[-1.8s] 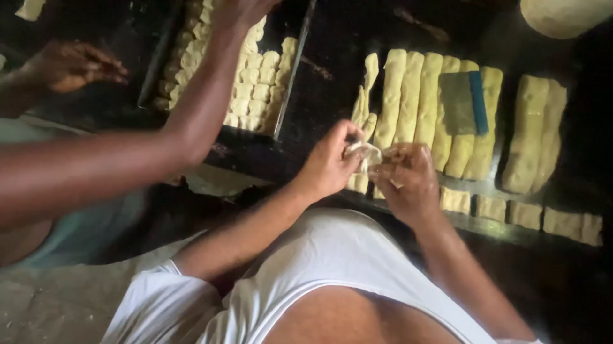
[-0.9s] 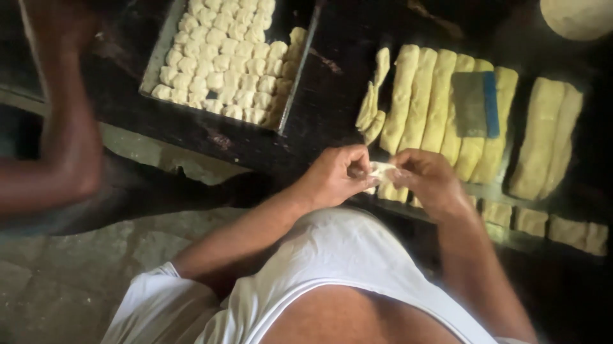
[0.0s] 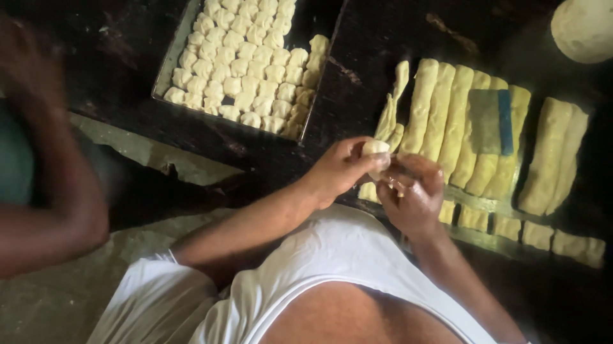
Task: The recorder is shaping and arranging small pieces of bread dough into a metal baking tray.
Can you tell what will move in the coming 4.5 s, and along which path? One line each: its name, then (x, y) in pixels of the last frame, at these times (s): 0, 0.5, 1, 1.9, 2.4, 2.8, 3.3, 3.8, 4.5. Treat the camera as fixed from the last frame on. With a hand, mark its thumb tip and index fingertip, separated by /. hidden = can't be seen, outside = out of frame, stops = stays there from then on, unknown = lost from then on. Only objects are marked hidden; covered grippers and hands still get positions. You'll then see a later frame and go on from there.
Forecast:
small dough piece: (376, 151) (369, 149) (353, 147) (342, 140) (366, 147) (370, 156) (345, 138) (310, 68) (330, 34)
left hand: (378, 155)/(389, 154) (370, 154)/(376, 146) (358, 152)/(364, 146) (349, 141)/(354, 142) (372, 150)/(378, 154) (363, 157)/(368, 162) (302, 137)/(299, 119) (257, 147)/(256, 135) (259, 154)/(256, 142)
right hand: (380, 178)/(384, 172) (406, 181)/(402, 180) (390, 169)/(391, 153) (382, 170)/(380, 169) (376, 170)/(379, 161) (373, 152)/(375, 132) (371, 129)/(367, 133) (336, 75)/(335, 57) (347, 28)/(341, 23)

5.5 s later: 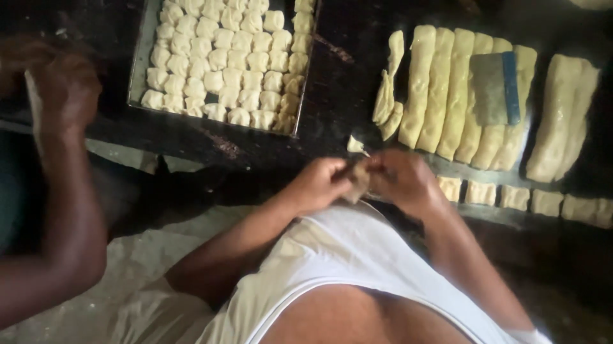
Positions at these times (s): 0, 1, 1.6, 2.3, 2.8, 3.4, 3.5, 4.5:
small dough piece: (357, 179) (353, 154) (383, 156) (367, 148) (356, 155) (319, 31) outside outside
left hand: (351, 181)/(354, 162) (349, 149)/(362, 152) (373, 168)/(358, 166) (363, 153)/(367, 138) (321, 154)/(314, 113) (263, 160)/(257, 140) (261, 160)/(254, 142) (260, 172)/(260, 166)
right hand: (369, 179)/(369, 170) (355, 178)/(363, 148) (385, 161)/(380, 153) (383, 157)/(377, 152) (371, 147)/(367, 142) (338, 29)/(334, 12) outside outside

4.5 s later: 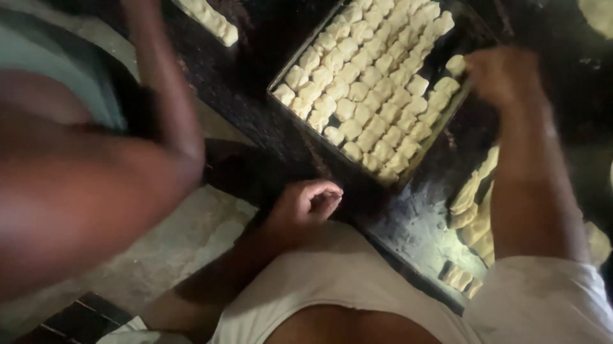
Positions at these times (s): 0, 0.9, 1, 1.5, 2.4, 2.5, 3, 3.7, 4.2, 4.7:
small dough piece: (457, 278) (457, 278) (457, 278) (457, 278) (438, 239) (439, 236) (460, 244) (430, 215) (446, 197) (459, 209)
left hand: (338, 200)/(338, 194) (337, 199)/(339, 191) (338, 199)/(340, 192) (352, 202)/(355, 192) (426, 234)/(426, 235) (430, 222)/(429, 226) (443, 249)/(433, 241) (420, 216)/(427, 205) (444, 204)/(444, 195) (439, 208)/(449, 199)
right hand: (463, 70)/(458, 67) (457, 62)/(456, 53) (459, 65)/(461, 54) (506, 85)/(507, 74) (430, 242)/(447, 229) (415, 250)/(435, 236) (443, 236)/(441, 227) (431, 243)/(443, 233) (428, 223)/(432, 216) (446, 236)/(458, 219)

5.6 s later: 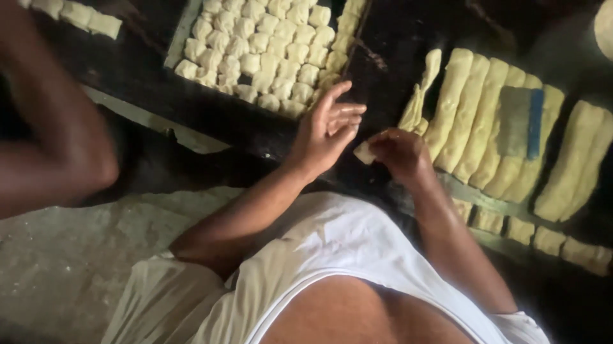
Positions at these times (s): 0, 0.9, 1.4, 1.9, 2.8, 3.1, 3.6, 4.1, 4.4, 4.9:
small dough piece: (365, 152) outside outside hidden hidden hidden outside stops
small dough piece: (460, 210) (460, 210) (460, 210) (460, 210) (341, 146) (365, 106) (371, 114) (377, 132) (385, 140) (374, 143)
left hand: (356, 127)/(349, 86) (280, 147)/(278, 131) (279, 151)/(284, 143) (287, 153)/(289, 143) (346, 149)/(350, 143) (364, 111)/(365, 87) (375, 119)/(383, 114) (380, 135)/(382, 129) (382, 150)/(389, 141) (373, 134)/(383, 141)
right hand: (380, 150)/(375, 143) outside outside outside (364, 158)/(369, 144) (366, 135)/(368, 126) (401, 150)/(397, 135) (372, 168)/(370, 163) (394, 148)/(398, 140) (369, 164)/(384, 141)

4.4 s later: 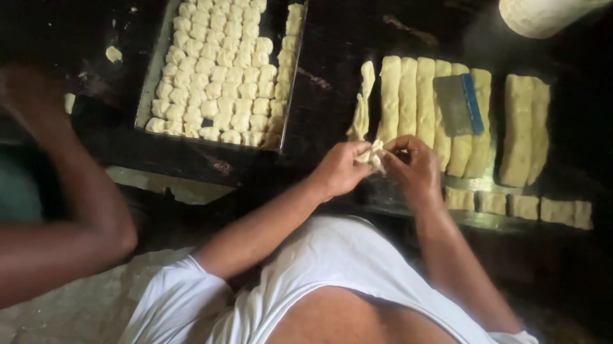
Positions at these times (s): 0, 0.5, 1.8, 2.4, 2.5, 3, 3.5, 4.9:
small dough piece: (374, 156) (366, 162) (341, 176) (337, 172) (332, 170) (318, 179) (288, 134) hidden
left hand: (373, 167)/(377, 157) (361, 155)/(371, 159) (332, 182)/(324, 182) (339, 172)/(345, 163) (334, 172)/(335, 158) (309, 172)/(294, 142) (259, 190)/(256, 179) (261, 196)/(260, 192)
right hand: (384, 161)/(385, 153) (365, 183)/(372, 159) (358, 181)/(356, 164) (353, 191)/(353, 180) (349, 190)/(354, 186) (335, 172)/(334, 167) (310, 129)/(306, 115) (325, 6)/(324, 8)

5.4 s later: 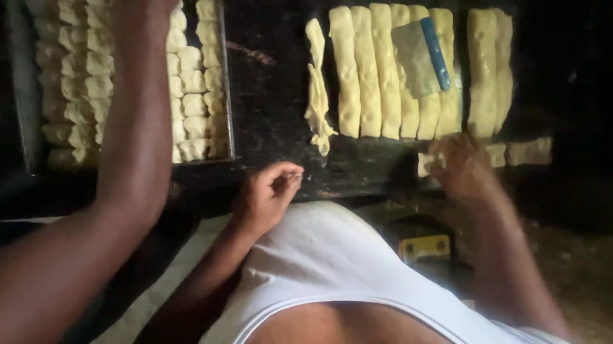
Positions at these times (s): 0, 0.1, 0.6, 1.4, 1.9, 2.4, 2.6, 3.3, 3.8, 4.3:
small dough piece: (431, 163) (433, 173) (342, 145) (350, 144) (330, 147) (309, 141) (310, 142) (284, 49) outside hidden
left hand: (299, 180)/(299, 171) (318, 182)/(318, 172) (345, 155)/(352, 145) (349, 165)/(341, 143) (330, 153)/(331, 145) (276, 173)/(260, 143) (250, 184)/(239, 164) outside (213, 100)/(225, 103) (256, 205)/(254, 200)
right hand: (434, 161)/(436, 154) (433, 174)/(436, 166) (357, 168)/(361, 150) (363, 145)/(363, 133) (346, 164)/(343, 155) (322, 135)/(321, 126) (315, 146)/(313, 120) outside outside outside

